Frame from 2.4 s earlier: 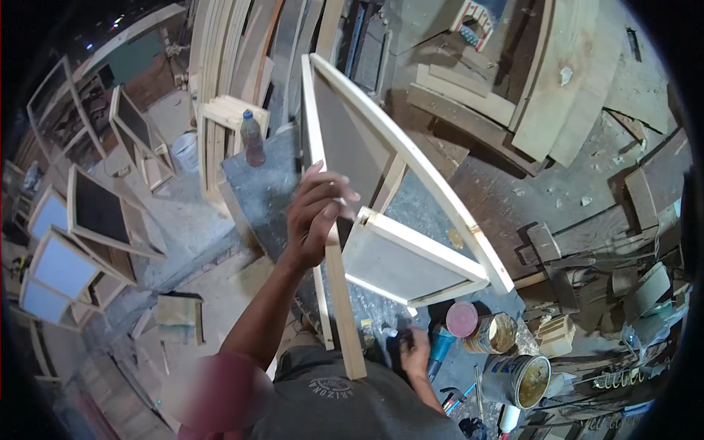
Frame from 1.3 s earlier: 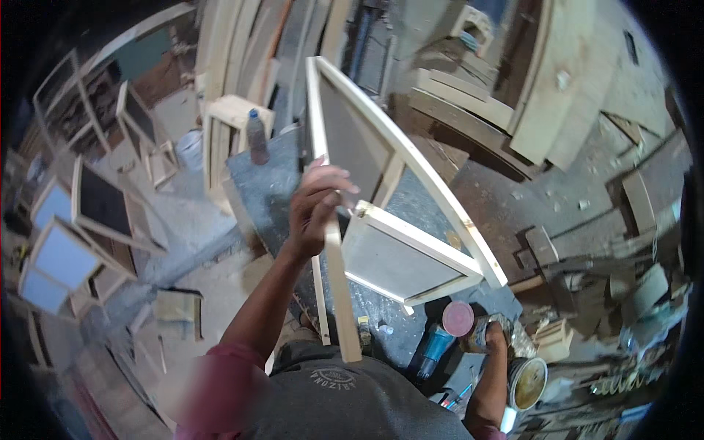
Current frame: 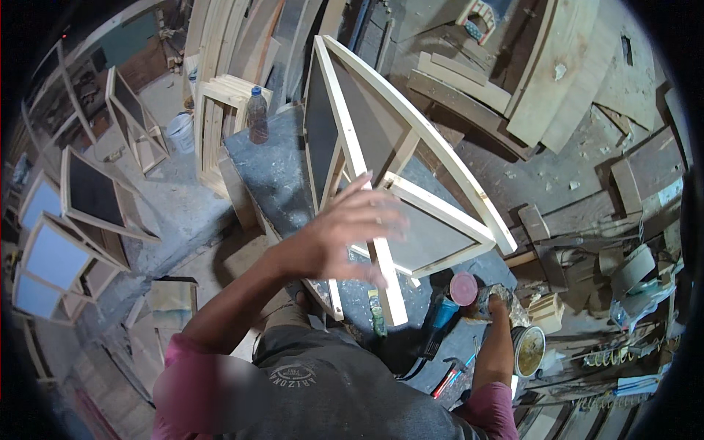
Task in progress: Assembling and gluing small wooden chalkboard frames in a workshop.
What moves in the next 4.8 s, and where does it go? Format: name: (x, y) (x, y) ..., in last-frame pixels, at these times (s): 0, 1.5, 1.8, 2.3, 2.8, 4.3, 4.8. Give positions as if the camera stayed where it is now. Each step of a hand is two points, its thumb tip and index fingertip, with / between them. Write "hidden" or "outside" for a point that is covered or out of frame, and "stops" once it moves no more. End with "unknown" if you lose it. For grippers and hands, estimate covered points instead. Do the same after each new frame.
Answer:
wooden A-frame chalkboard stand: (383, 176) (390, 182) (394, 185) (378, 179) stops
small white glue bottle: (398, 299) (398, 299) (398, 299) hidden hidden (438, 278) (443, 288)
left hand: (384, 260)/(392, 235) (375, 291)/(387, 257) (376, 288)/(385, 250) (358, 248)/(385, 238) (378, 247)/(394, 252) (374, 239)/(395, 240) (376, 240)/(394, 242)
right hand: (495, 296)/(496, 300) (498, 297)/(500, 297) (447, 304)/(455, 291) (388, 309)/(395, 298) (397, 298)/(400, 294) (426, 284)/(435, 278) (432, 292)/(439, 287)

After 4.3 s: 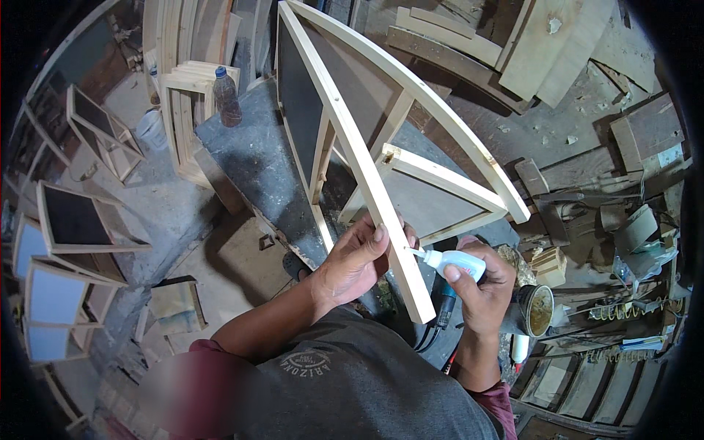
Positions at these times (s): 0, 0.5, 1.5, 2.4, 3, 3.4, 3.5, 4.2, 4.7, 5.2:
wooden A-frame chalkboard stand: (374, 152) (375, 152) (376, 152) (376, 153) (382, 155) (399, 165) (401, 165) (397, 166) stops
small white glue bottle: (456, 264) (462, 274) (467, 290) (484, 288) (444, 268) (410, 276) stops
right hand: (442, 270)/(451, 261) (450, 278)/(457, 271) (453, 296)/(462, 288) (475, 295)/(478, 283) (430, 275)/(440, 267) (400, 275)/(408, 273) (399, 276)/(408, 274) (402, 287)/(417, 274) (399, 300)/(406, 297) (400, 299)/(407, 297)

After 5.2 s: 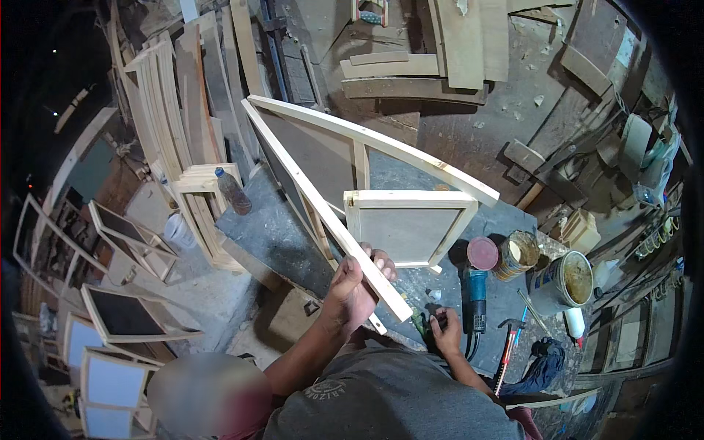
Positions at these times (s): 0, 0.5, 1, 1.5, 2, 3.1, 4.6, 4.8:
wooden A-frame chalkboard stand: (350, 203) (349, 203) (349, 203) (352, 205) (375, 208) (346, 201) stops
green-handled putty knife: (419, 319) (419, 319) (419, 319) (419, 319) (419, 319) (386, 263) (424, 296) (388, 267)
right hand: (433, 319)/(440, 315) (433, 319)/(438, 315) (432, 321)/(437, 316) (432, 321)/(436, 316) (432, 315)/(437, 310) (403, 273)/(381, 250) (469, 308)/(436, 285) (426, 277)/(403, 259)

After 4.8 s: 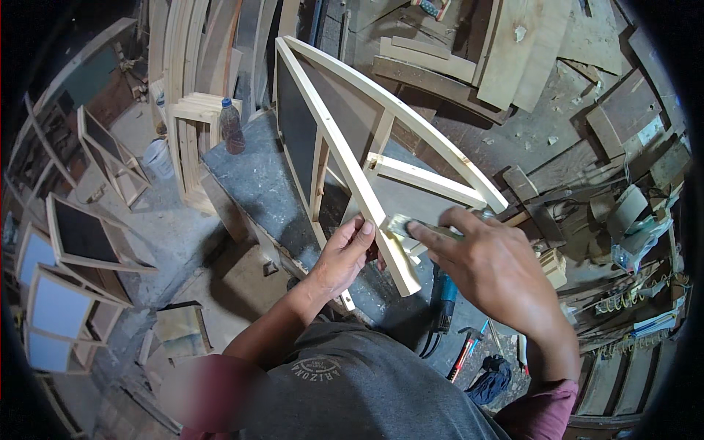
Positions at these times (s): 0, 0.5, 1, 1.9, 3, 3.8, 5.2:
wooden A-frame chalkboard stand: (366, 165) (366, 164) (365, 163) (344, 140) (377, 146) (375, 140) (370, 133)
green-handled putty knife: (424, 232) (435, 264) (454, 265) (379, 111) (472, 302) (468, 163) (457, 162)
left hand: (365, 225)/(381, 222) (368, 224)/(384, 219) (367, 226)/(384, 221) (312, 144)/(318, 160) (355, 85)/(353, 85) (395, 134)/(413, 116) (399, 131)/(412, 113)
right hand: (446, 254)/(426, 231) (464, 296)/(433, 259) (475, 290)/(451, 262) (396, 134)/(386, 110) (473, 308)/(469, 303) (464, 189)/(468, 166) (460, 198)/(462, 169)

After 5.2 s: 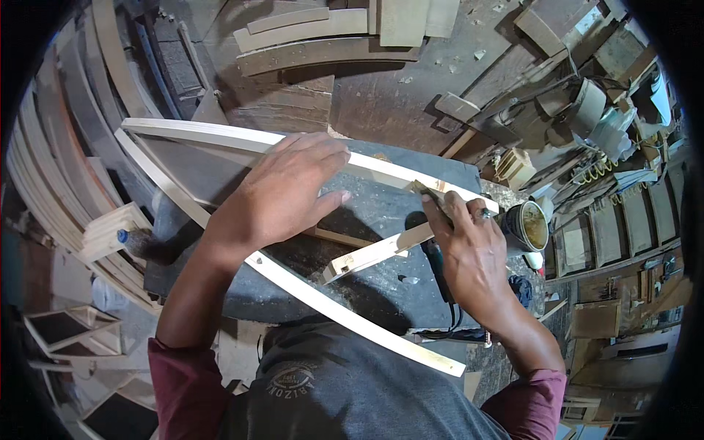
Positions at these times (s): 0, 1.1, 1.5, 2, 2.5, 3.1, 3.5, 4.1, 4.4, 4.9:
wooden A-frame chalkboard stand: (308, 220) (320, 220) (320, 222) (334, 222) (322, 226) (317, 223) (305, 222) (303, 227) (304, 224) (289, 222)
green-handled putty knife: (433, 198) (520, 192) (511, 202) (580, 232) (451, 297) (466, 288) hidden hidden hidden (415, 314)
left hand: (342, 195)/(342, 151) (337, 194)/(344, 154) (337, 196)/(343, 154) (322, 186)/(331, 147) (220, 137)/(216, 114) (221, 140)/(215, 119) (228, 142)/(217, 122) (233, 139)/(220, 121) (234, 138)/(220, 120) (244, 147)/(228, 120)
right hand: (452, 239)/(440, 201) (491, 236)/(490, 207) (469, 243)/(456, 209) (490, 274)/(503, 254) (420, 310)/(430, 298) (433, 294)/(441, 286) (476, 210)/(480, 212) (467, 213)/(467, 212) (469, 216)/(469, 214) (523, 146)/(527, 146)

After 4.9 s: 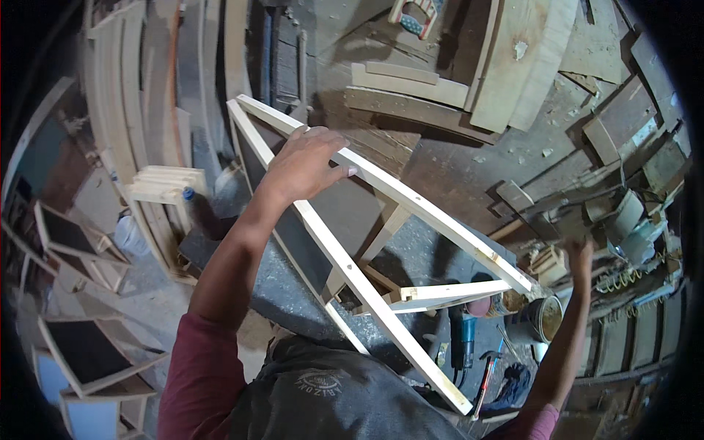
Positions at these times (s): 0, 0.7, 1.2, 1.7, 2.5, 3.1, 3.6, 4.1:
wooden A-frame chalkboard stand: (365, 247) (345, 226) (346, 210) (347, 213) (349, 218) (347, 215) (346, 221) (382, 254)
right hand: (562, 244)/(565, 244) (430, 203)/(433, 199) (431, 209)/(431, 203) (419, 230)/(426, 200) (417, 236)/(430, 205) (422, 230)/(425, 204) (460, 244)/(472, 213) (528, 351)/(526, 359)

